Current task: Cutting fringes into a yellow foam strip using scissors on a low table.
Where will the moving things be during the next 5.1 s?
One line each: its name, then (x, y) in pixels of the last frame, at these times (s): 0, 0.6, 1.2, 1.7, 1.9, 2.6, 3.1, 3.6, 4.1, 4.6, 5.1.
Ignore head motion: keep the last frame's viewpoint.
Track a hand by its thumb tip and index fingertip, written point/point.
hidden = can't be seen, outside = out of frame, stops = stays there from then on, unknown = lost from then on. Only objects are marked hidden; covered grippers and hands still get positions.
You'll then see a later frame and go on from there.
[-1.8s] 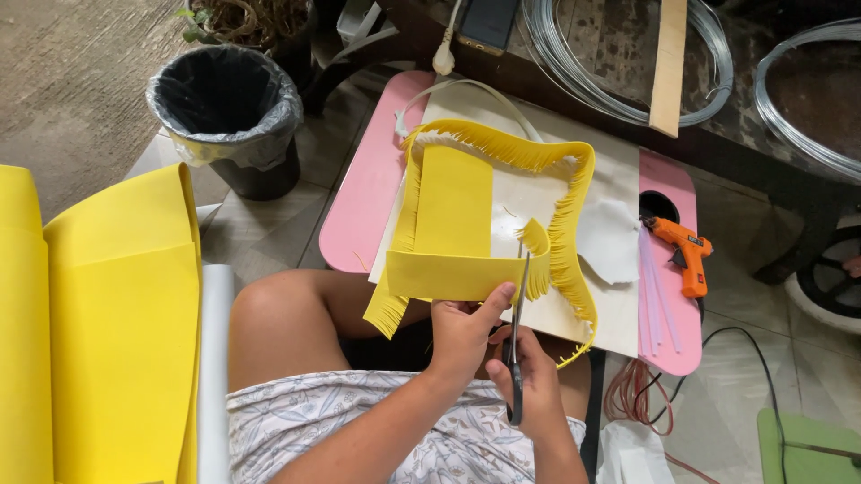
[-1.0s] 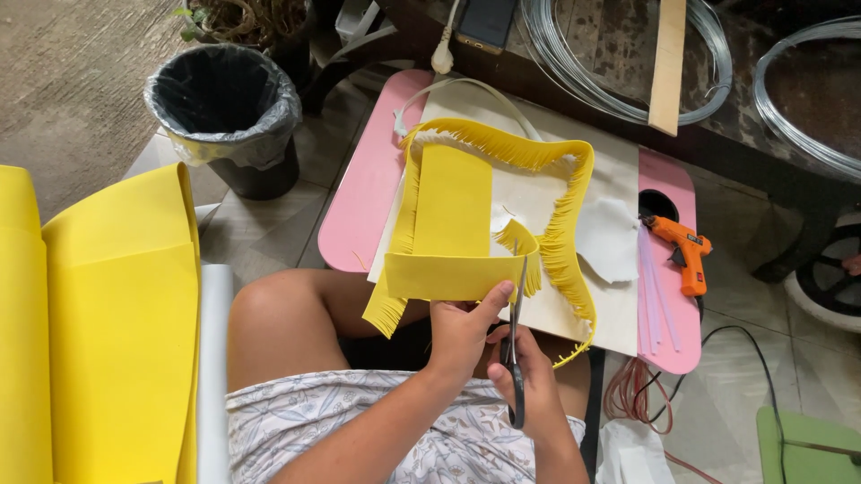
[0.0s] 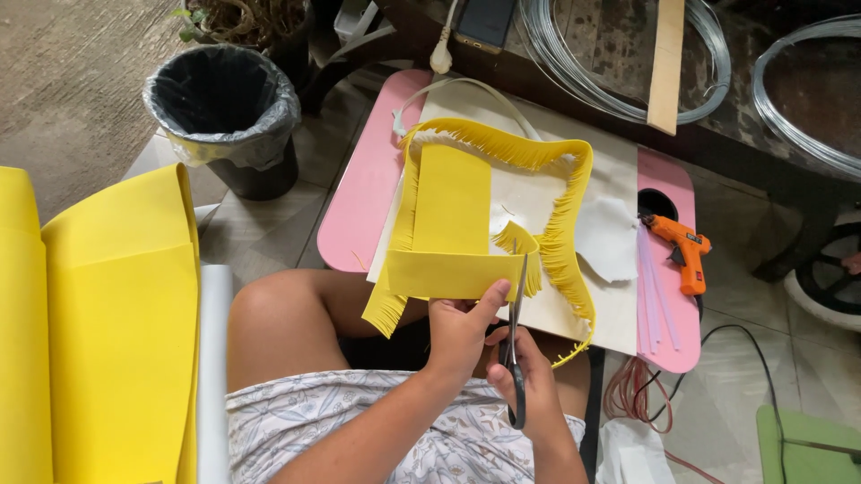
black-handled scissors: (513, 336) (513, 331) (515, 329) (514, 337) (514, 334) (513, 336) (514, 332) (512, 347) (506, 352) stops
partly fringed yellow foam strip: (465, 276) (465, 275) (466, 278) (468, 277) (467, 279) (468, 279) (466, 279) (475, 297) (472, 292) (465, 291) (466, 296)
left hand: (501, 288)/(499, 291) (502, 287)/(499, 292) (504, 291)/(500, 300) (506, 290)/(500, 298) (506, 291)/(502, 295) (507, 291)/(502, 300) (506, 292)/(502, 295) (506, 309)/(502, 303) (503, 306)/(500, 300) stops
right hand: (491, 365)/(489, 341) (489, 362)/(491, 344) (486, 361)/(495, 347) (489, 365)/(489, 342) (488, 363)/(494, 346) (489, 366)/(490, 343) (489, 362)/(495, 350) (491, 380)/(496, 367) (473, 394)/(485, 350) (472, 391)/(484, 345) (484, 384)/(488, 350)

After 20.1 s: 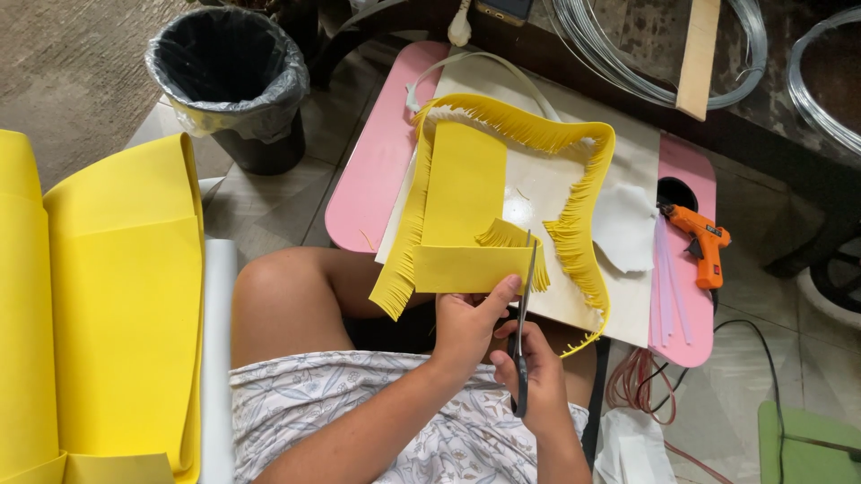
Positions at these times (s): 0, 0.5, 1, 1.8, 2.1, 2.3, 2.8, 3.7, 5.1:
left hand: (513, 284)/(511, 286) (512, 283)/(509, 286) (514, 285)/(511, 288) (514, 286)/(509, 293) (514, 286)/(510, 291) (512, 285)/(507, 286) (510, 284)/(509, 289) (510, 284)/(510, 279) (497, 286)/(486, 275)
right hand: (494, 353)/(500, 335) (499, 356)/(500, 339) (491, 353)/(500, 337) (492, 360)/(498, 333) (491, 356)/(502, 337) (493, 356)/(503, 341) (496, 360)/(496, 334) (499, 358)/(503, 346) (497, 375)/(481, 344)

